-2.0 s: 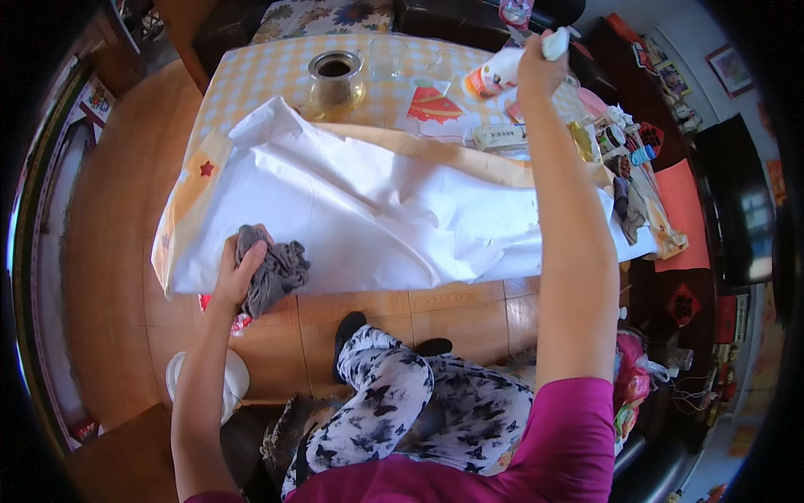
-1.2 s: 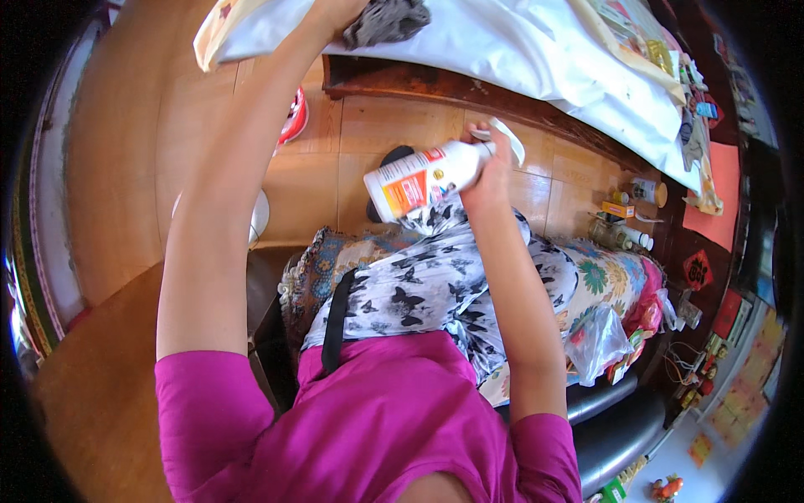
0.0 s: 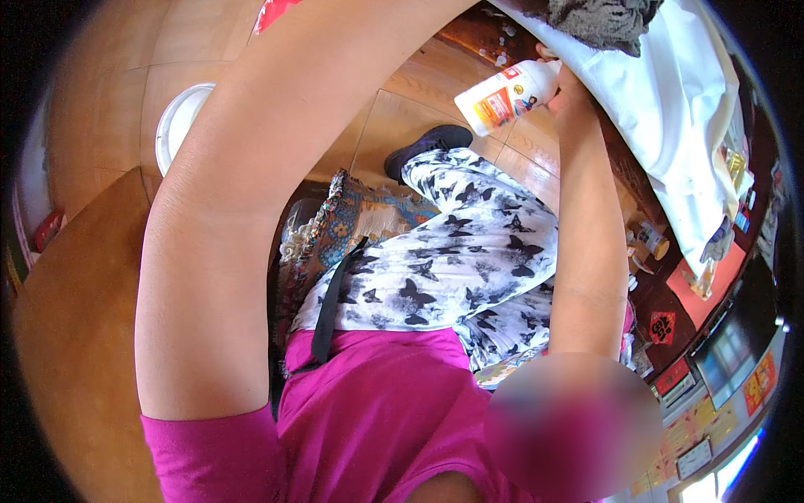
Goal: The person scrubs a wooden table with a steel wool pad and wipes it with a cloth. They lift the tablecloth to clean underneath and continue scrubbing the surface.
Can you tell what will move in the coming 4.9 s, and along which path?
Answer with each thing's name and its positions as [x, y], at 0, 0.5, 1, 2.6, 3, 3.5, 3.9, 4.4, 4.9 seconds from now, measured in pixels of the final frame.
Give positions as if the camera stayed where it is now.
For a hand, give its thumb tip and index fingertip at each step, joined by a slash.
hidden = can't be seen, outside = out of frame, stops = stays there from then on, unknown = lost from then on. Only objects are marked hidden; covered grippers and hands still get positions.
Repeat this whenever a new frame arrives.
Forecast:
white spray bottle with orange label: [509, 96] [544, 128] [580, 177] hidden hidden hidden hidden hidden hidden
dark gray cleaning cloth: [603, 20] [597, 16] [586, 12] [606, 60] [625, 56] [612, 45] [572, 8] [672, 26] [721, 137]
steel wool pad: hidden hidden hidden hidden hidden hidden [723, 252] [618, 295] [614, 274]
left hand: outside outside outside [673, 62]/[643, 47] [661, 47]/[633, 36] [649, 31]/[618, 19] outside [675, 30]/[691, 20] [724, 130]/[742, 157]
right hand: [556, 47]/[549, 47] [597, 86]/[585, 79] [622, 140]/[616, 136] unknown

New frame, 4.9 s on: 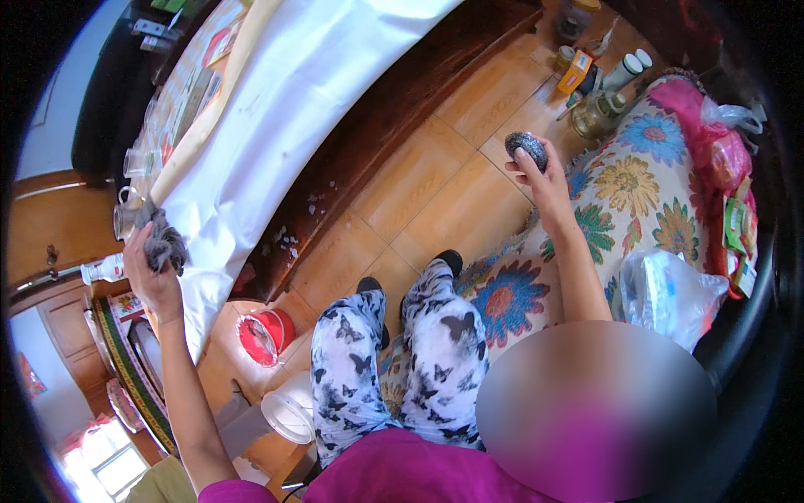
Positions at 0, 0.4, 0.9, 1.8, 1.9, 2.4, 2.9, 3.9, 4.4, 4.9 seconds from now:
dark gray cleaning cloth: [163, 241] [187, 198] stops
steel wool pad: [526, 151] [537, 145] [509, 130] [450, 72] [465, 55] [457, 61] [453, 69] [383, 121] [393, 123] [390, 127]
left hand: [158, 252]/[148, 223] [307, 184]/[311, 136] [512, 125]/[501, 119] [444, 82]/[457, 63] [454, 69]/[466, 54] [445, 69]/[456, 58] [443, 74]/[453, 65] [383, 128]/[377, 116] [389, 129]/[394, 114] [386, 136]/[394, 122]
right hand: [522, 148]/[522, 139] [543, 143]/[530, 137] [556, 134]/[556, 131] [614, 103]/[605, 101] [615, 103]/[606, 100] [619, 98]/[607, 95] [622, 98]/[608, 94] [618, 97]/[607, 92] stops

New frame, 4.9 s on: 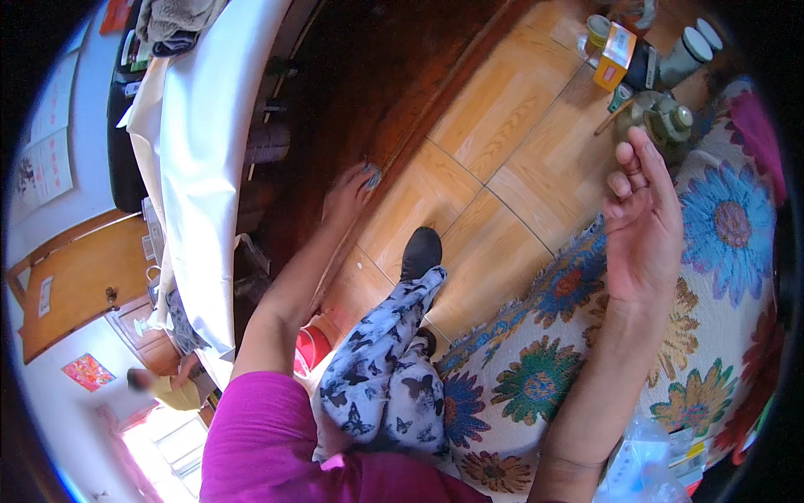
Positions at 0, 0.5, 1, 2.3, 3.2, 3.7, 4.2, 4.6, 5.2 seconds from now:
steel wool pad: [369, 176] [390, 141] [393, 115] [366, 108] [347, 187] [329, 219] [344, 221] [365, 177] [339, 216]
left hand: [370, 183]/[376, 166] [391, 152]/[398, 134] [389, 126]/[390, 108] [359, 121]/[362, 104] [349, 192]/[352, 181] [337, 221]/[335, 209] [349, 225]/[348, 212] [364, 190]/[367, 176] [342, 217]/[343, 205]

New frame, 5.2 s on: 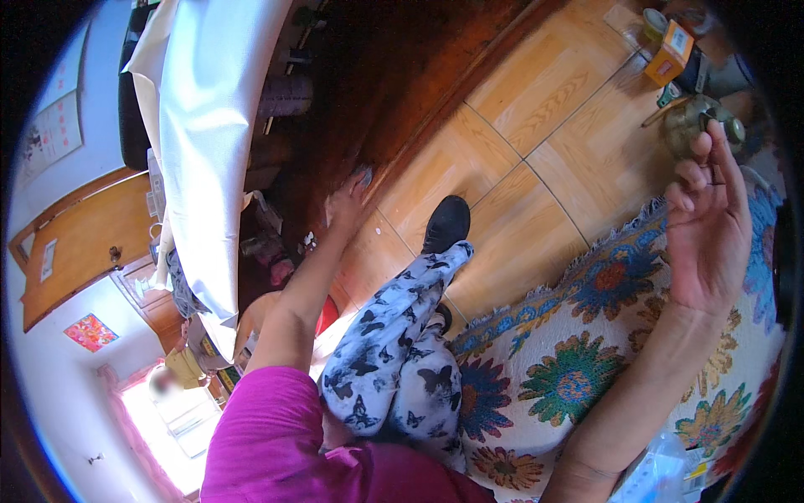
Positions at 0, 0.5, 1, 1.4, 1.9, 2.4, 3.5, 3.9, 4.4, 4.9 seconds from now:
steel wool pad: [362, 177] [365, 177] [380, 157] [371, 166] [354, 162] [395, 114] [398, 48] [373, 34] [383, 23] outside
left hand: [365, 179]/[367, 167] [370, 184]/[370, 172] [382, 172]/[384, 159] [371, 176]/[373, 165] [358, 170]/[358, 158] [402, 125]/[401, 110] [402, 53]/[396, 39] [397, 33]/[402, 26] [405, 25]/[403, 21] outside
right hand: [725, 160]/[705, 118] [722, 156]/[702, 113] [724, 158]/[703, 114] [722, 157]/[703, 113] [710, 139]/[692, 115] [726, 153]/[712, 127] [727, 182]/[711, 149] [729, 192]/[713, 159] [733, 204]/[719, 171] [734, 212]/[722, 194]

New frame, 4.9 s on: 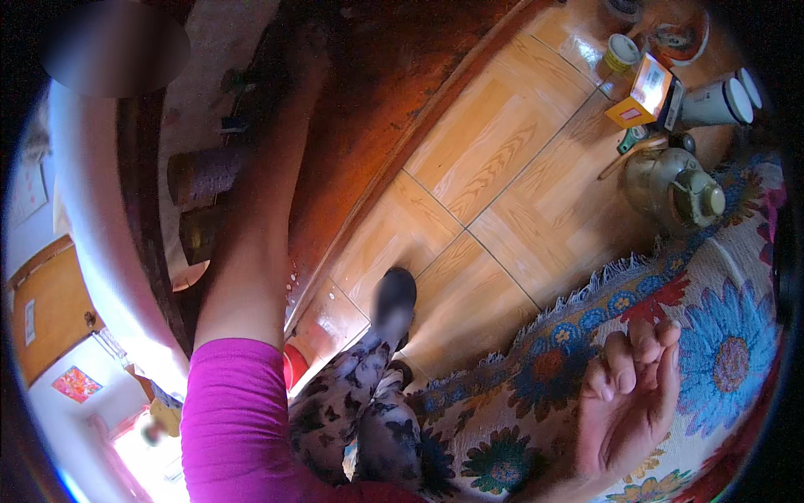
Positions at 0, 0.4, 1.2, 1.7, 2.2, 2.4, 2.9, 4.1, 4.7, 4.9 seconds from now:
steel wool pad: [315, 31] [340, 25] [405, 75] [356, 57] [360, 53] [348, 116] [352, 110] [349, 95] [310, 121] [334, 74]
left hand: [320, 34]/[316, 24] [335, 27]/[329, 18] [395, 88]/[408, 71] [355, 72]/[360, 58] [361, 69]/[366, 55] [343, 116]/[349, 103] [353, 111]/[353, 97] [352, 97]/[353, 85] [305, 127]/[309, 109] [342, 87]/[343, 66]
right hand: [677, 351]/[667, 333] [668, 350]/[657, 336] [668, 345]/[655, 326] [667, 342]/[653, 321] [666, 343]/[653, 322] [663, 340]/[649, 317] [664, 342]/[650, 321] [662, 337]/[648, 313] [655, 336]/[642, 310] [659, 335]/[647, 305]

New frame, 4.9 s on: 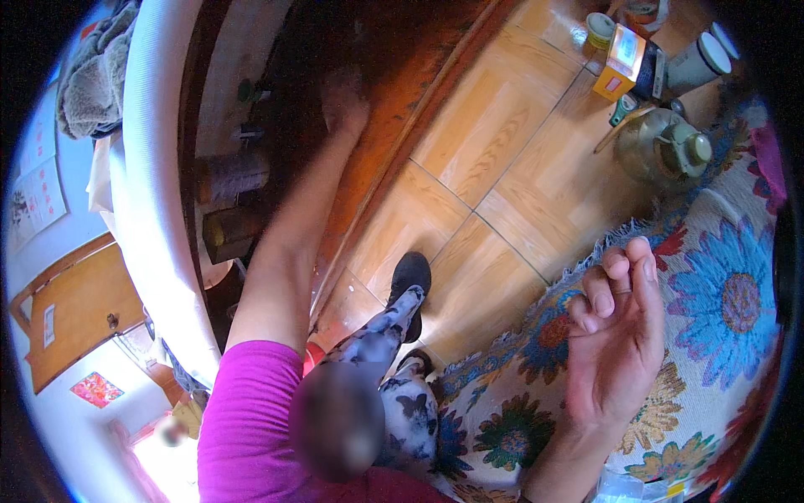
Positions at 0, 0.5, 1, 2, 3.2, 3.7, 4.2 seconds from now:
steel wool pad: [348, 79] [373, 105] [415, 102] [376, 119] [674, 274] [626, 264] [663, 245]
left hand: [356, 91]/[355, 73] [372, 119]/[385, 97] [406, 120]/[427, 97] [364, 133]/[380, 110] unknown
right hand: [650, 265]/[632, 237] [644, 259]/[627, 238] [645, 258]/[624, 236] [645, 252]/[626, 229] [688, 279]/[685, 239] [653, 294]/[643, 221] [651, 256]/[674, 223]

